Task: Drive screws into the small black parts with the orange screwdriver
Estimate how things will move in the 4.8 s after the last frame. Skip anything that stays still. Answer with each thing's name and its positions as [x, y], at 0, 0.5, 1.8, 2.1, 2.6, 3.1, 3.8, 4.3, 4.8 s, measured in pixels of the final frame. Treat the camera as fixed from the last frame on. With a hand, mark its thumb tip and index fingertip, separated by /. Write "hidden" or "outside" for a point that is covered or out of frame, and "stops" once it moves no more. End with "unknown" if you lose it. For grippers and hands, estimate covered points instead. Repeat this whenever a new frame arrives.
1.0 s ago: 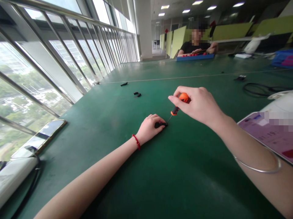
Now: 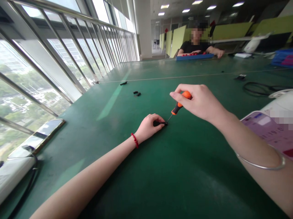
orange and black screwdriver: [179, 106] [177, 104] [178, 105] [179, 105] [178, 106] [179, 107] [178, 107] [175, 118] [172, 121]
right hand: [173, 97]/[175, 99] [173, 100]/[173, 93] [172, 100]/[175, 98] [174, 100]/[174, 97] [176, 104]/[172, 91] [173, 101]/[174, 98] [171, 105]/[173, 109] [170, 122]/[168, 120] [169, 125]/[166, 122]

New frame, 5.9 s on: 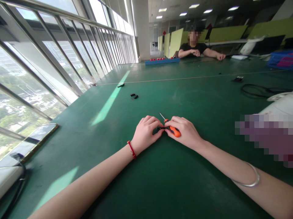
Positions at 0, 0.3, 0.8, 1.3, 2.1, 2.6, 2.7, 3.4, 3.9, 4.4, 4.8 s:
orange and black screwdriver: [170, 127] [173, 123] [173, 123] [173, 123] [173, 124] [173, 124] [173, 124] [174, 124] [185, 130] [188, 136] [187, 135]
small black plastic part: [161, 128] [163, 129] [155, 128] [69, 132] [69, 135] [69, 135] [69, 135] [89, 130] [157, 121] [158, 124] [159, 124]
left hand: [163, 129]/[163, 129] [161, 132]/[162, 132] [154, 132]/[155, 132] [73, 136]/[70, 136] [69, 136]/[65, 136] [69, 136]/[65, 137] [69, 136]/[65, 137] [92, 133]/[89, 131] [160, 124]/[161, 122] [160, 125]/[162, 124] [161, 125]/[163, 124]
right hand: [167, 130]/[165, 128] [169, 128]/[167, 124] [170, 127]/[168, 124] [170, 127]/[167, 124] [170, 127]/[167, 124] [171, 127]/[167, 124] [171, 127]/[167, 124] [170, 127]/[167, 125] [180, 133]/[183, 130] [183, 137]/[186, 135] [182, 136]/[185, 135]

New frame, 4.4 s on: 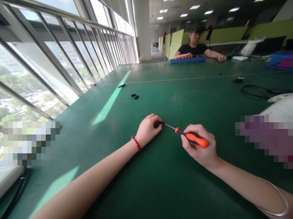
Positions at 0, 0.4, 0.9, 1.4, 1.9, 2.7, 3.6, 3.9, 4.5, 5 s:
orange and black screwdriver: [188, 136] [187, 135] [188, 135] [188, 137] [189, 130] [189, 137] [189, 134] [189, 137] [189, 137] [189, 132]
right hand: [183, 137]/[186, 135] [182, 136]/[185, 135] [181, 136]/[185, 134] [181, 137]/[183, 134] [183, 135]/[188, 124] [180, 135]/[184, 127] [181, 134]/[183, 131] [180, 134]/[181, 130] [180, 134]/[183, 126] [182, 133]/[184, 125]

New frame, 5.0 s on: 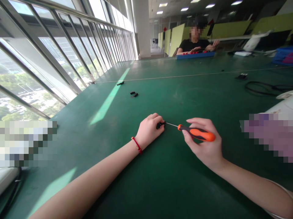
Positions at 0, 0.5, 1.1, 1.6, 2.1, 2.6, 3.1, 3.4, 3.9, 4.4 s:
orange and black screwdriver: [192, 131] [191, 137] [192, 137] [191, 132] [191, 138] [190, 130] [192, 136] [193, 135] [193, 137] [174, 136]
right hand: [184, 132]/[187, 125] [182, 134]/[186, 125] [182, 134]/[186, 125] [183, 134]/[184, 124] [181, 135]/[184, 125] [183, 134]/[187, 122] [182, 134]/[185, 123] [182, 133]/[186, 122] [182, 133]/[186, 122] [179, 133]/[175, 133]

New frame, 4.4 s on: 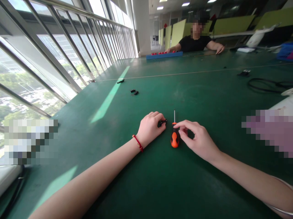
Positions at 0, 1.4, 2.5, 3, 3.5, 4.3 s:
orange and black screwdriver: [175, 133] [174, 125] [180, 134] [203, 112] [187, 105] [184, 106]
small black plastic part: [162, 122] [165, 122] [161, 127] [161, 129] stops
left hand: [164, 124]/[164, 123] [208, 177]/[206, 135] [164, 128]/[164, 125] [164, 129]/[166, 127] [166, 130]/[167, 129] [167, 132]/[168, 130]
right hand: [180, 131]/[176, 131] [181, 192]/[163, 156] [182, 134]/[180, 132] [197, 99]/[200, 107] [180, 95]/[186, 104] [177, 98]/[183, 98]

